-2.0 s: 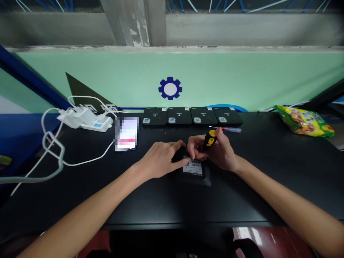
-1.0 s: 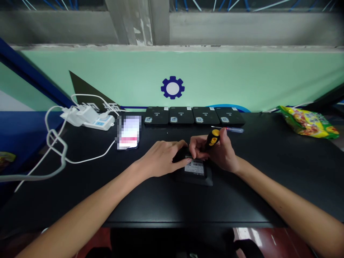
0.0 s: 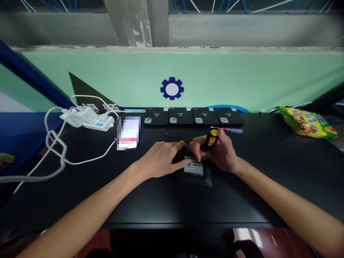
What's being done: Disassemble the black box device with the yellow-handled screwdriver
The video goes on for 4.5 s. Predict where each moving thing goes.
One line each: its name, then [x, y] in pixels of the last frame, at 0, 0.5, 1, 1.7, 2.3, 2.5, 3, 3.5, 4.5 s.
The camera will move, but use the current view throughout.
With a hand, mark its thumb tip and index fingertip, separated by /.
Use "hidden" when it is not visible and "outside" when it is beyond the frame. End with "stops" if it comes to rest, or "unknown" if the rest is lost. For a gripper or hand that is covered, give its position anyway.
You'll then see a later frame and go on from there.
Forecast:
right hand: [224, 124]/[201, 162] [223, 125]/[199, 162] [225, 127]/[196, 160] [226, 127]/[196, 160] [224, 127]/[198, 162] [220, 126]/[201, 158] [217, 129]/[208, 144] [220, 123]/[208, 150] [218, 125]/[211, 148]

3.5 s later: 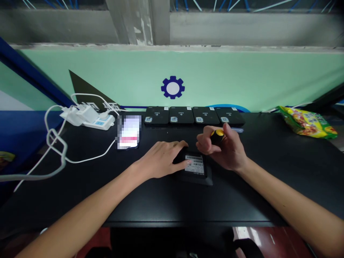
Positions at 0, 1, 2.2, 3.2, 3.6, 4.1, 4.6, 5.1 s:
right hand: [222, 122]/[209, 149] [220, 123]/[212, 147] [224, 122]/[206, 152] [228, 123]/[199, 156] [228, 124]/[201, 157] [230, 124]/[201, 156] [230, 125]/[199, 156] [227, 126]/[198, 156]

